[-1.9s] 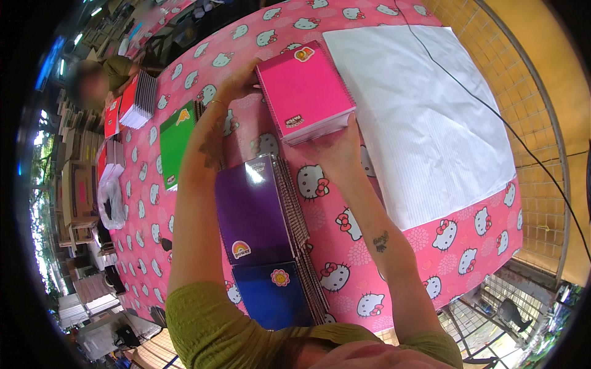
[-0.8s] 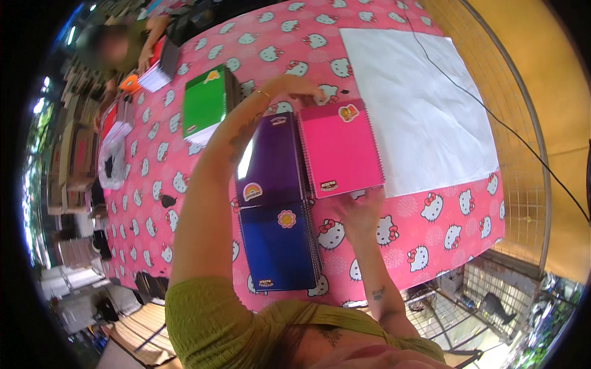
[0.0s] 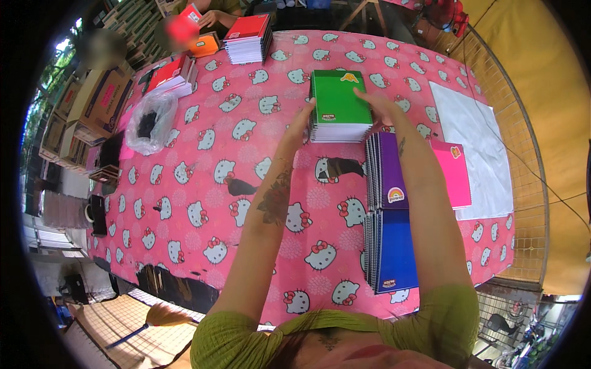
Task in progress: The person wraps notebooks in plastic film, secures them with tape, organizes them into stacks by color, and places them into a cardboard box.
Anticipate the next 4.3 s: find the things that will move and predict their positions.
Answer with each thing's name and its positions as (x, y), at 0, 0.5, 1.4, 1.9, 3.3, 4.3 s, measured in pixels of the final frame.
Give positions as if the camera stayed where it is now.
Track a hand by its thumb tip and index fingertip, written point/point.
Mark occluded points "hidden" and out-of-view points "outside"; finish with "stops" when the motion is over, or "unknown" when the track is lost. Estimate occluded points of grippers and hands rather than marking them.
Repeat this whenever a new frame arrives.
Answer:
green notebook stack: (340, 103) (315, 111) (322, 239) (337, 246) (321, 253) (321, 253)
left hand: (315, 98)/(314, 103) (291, 106)/(303, 111) (293, 240)/(297, 232) (317, 246)/(318, 230) (181, 318)/(181, 317) (93, 226)/(85, 218)
right hand: (355, 91)/(354, 105) (328, 104)/(329, 116) (437, 219)/(432, 206) (409, 241)/(404, 224) (121, 281)/(119, 279) (102, 206)/(105, 192)

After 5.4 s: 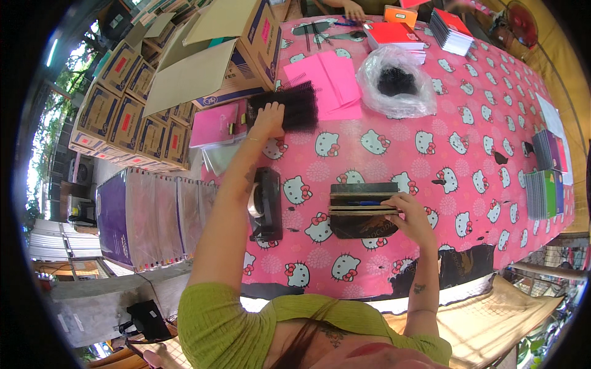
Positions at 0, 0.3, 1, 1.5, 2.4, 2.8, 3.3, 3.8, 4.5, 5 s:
dark wooden slotted holder: (364, 209) (364, 211) (357, 208) (363, 201) (372, 190) stops
bundle of black spiral coils: (288, 115) (293, 128) (317, 149) (300, 135) (248, 330) (289, 290) (300, 259) (294, 262) (294, 262) hidden
black tape dispenser: (265, 203) (265, 203) (265, 203) (265, 203) (265, 203) (265, 203) (263, 201) (274, 187) stops
left hand: (279, 132)/(281, 108) (286, 140)/(285, 123) (338, 159)/(322, 124) (303, 140)/(291, 124) (281, 319)/(246, 289) (300, 291)/(287, 251) (280, 231)/(255, 214) (252, 282)/(247, 266) (161, 235)/(160, 226) (134, 161)/(135, 152)
right hand: (388, 218)/(386, 205) (388, 218)/(386, 204) (387, 209)/(388, 195) (383, 201)/(384, 186) (247, 321)/(251, 297) (282, 286)/(299, 262) (316, 257)/(325, 245) (328, 262)/(351, 255) (153, 297)/(151, 292) (135, 84)/(143, 73)

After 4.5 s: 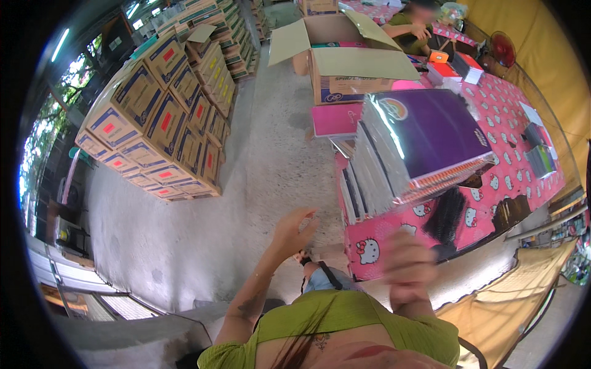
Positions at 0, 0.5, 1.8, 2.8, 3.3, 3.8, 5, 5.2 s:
open cardboard box: (346, 60) (337, 55) (349, 60) (353, 60) (349, 64) (341, 63) (360, 66) (351, 61)
orange notebook stack: hidden hidden (371, 81) (370, 80) (364, 68) (412, 20) (479, 157) (463, 113)
left hand: (314, 222)/(313, 210) (255, 134)/(256, 125) (323, 74)/(326, 65) (331, 76)/(331, 68) (327, 77)/(327, 66) (322, 73)/(330, 57) (312, 71)/(321, 59) (317, 72)/(326, 60)
right hand: (419, 255)/(422, 245) (298, 44)/(306, 41) (378, 64)/(390, 69) (377, 78)/(381, 84) (368, 66)/(372, 70) (438, 25)/(439, 31) (490, 145)/(496, 155) (471, 64)/(471, 67)

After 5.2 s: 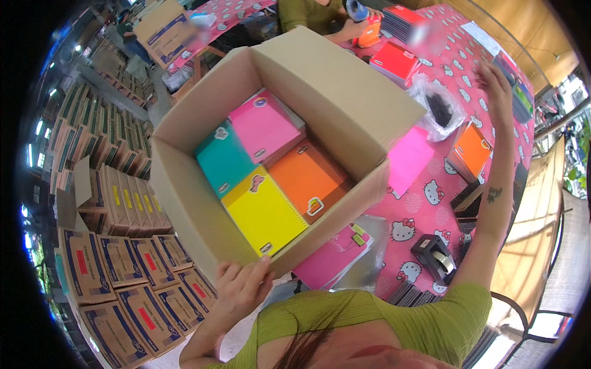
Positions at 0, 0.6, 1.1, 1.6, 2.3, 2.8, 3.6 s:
open cardboard box: (277, 157) (216, 173) (223, 166) (224, 172) (224, 175) stops
orange notebook stack: (309, 179) (338, 165) (338, 164) (333, 168) stops
left hand: (267, 275)/(265, 257) (286, 273)/(287, 256) (293, 279)/(293, 262) (288, 281)/(290, 266) (281, 280)/(287, 267) stops
right hand: (478, 79)/(472, 75) (315, 153)/(346, 148) (320, 155)/(347, 155) (312, 161)/(337, 162) (308, 162)/(339, 158) (317, 161)/(325, 166) (319, 172)/(325, 166)

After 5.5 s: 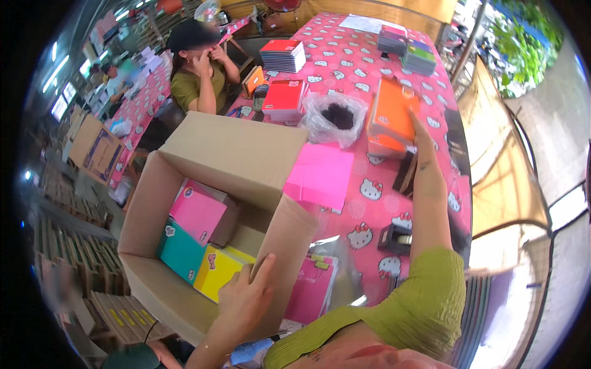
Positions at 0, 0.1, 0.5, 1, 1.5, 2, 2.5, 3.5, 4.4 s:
open cardboard box: (217, 226) (218, 226) (225, 243) (212, 243) (209, 237) (208, 238) (211, 250) (211, 260) (219, 236)
orange notebook stack: (392, 113) (391, 128) (371, 138) stops
yellow notebook stack: (222, 272) (222, 272) (222, 272) (242, 271) (232, 269) (228, 271) (237, 262) (178, 271) (385, 120)
left hand: (268, 293)/(272, 257) (268, 296)/(272, 259) (265, 324)/(243, 297) (268, 312)/(261, 307) (278, 305)/(265, 296) (274, 309)/(263, 301) (271, 307)/(260, 298) (265, 318)/(255, 313) (254, 325)/(240, 315)
right hand: (410, 106)/(401, 110) (399, 106)/(398, 115) (355, 68)/(352, 69) (229, 264)/(243, 243) (224, 266)/(235, 260) (224, 266)/(234, 259) (237, 252)/(243, 247) (184, 262)/(186, 224) (402, 106)/(400, 107)

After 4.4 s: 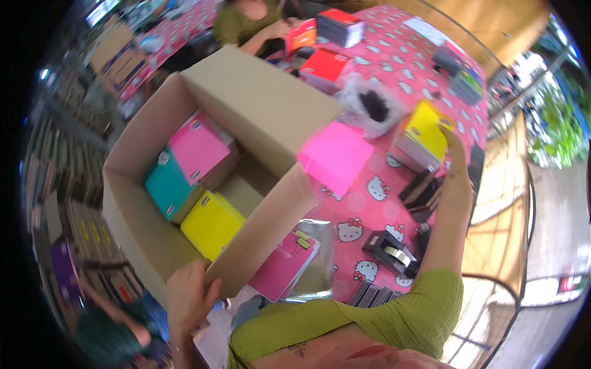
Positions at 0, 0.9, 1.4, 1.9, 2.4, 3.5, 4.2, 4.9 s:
open cardboard box: (217, 175) (200, 176) (194, 169) (193, 180) (207, 171) stops
yellow notebook stack: (213, 224) (254, 203) (225, 204) (177, 204) outside (412, 368) (490, 284) (485, 161)
left hand: (218, 281)/(208, 266) (250, 271)/(245, 257) (263, 270)/(257, 259) (256, 269)/(252, 253) (246, 347)/(243, 320) outside/(419, 363) (489, 303)/(482, 286) (474, 179)/(463, 169)
right hand: (446, 126)/(442, 127) (227, 206)/(245, 194) (221, 197)/(238, 188) (201, 163)/(209, 135) outside outside/(427, 363) (494, 284)/(483, 278) (491, 141)/(476, 141)

